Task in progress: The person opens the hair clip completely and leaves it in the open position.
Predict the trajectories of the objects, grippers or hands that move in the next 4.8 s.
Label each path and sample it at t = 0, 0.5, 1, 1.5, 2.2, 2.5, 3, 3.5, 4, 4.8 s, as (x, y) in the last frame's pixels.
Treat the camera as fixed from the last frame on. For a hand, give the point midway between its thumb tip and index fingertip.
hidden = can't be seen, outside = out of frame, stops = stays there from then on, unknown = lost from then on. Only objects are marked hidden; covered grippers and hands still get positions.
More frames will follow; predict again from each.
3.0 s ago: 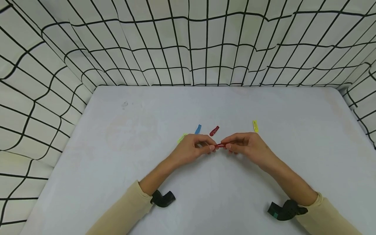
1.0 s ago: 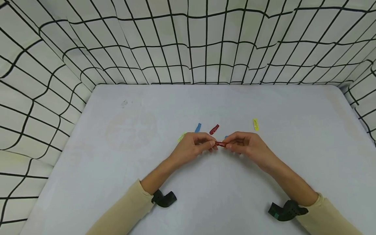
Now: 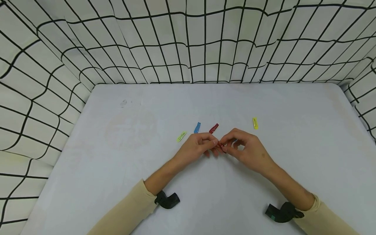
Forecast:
red snap hair clip: (222, 148) (223, 148) (225, 139) (227, 133) stops
left hand: (212, 145) (213, 144) (215, 141) (216, 137) (218, 133) (217, 132) (217, 134) stops
right hand: (215, 146) (215, 145) (219, 138) (221, 131) (222, 125) (221, 124) (218, 124) (220, 126) (223, 127) (228, 136)

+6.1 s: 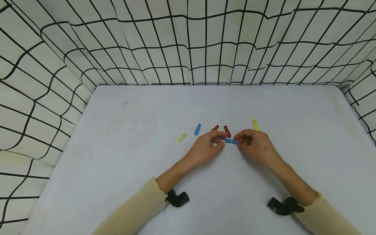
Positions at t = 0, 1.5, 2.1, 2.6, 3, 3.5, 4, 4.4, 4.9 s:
left hand: (218, 140) (216, 147) (215, 146) (217, 146) (216, 148) stops

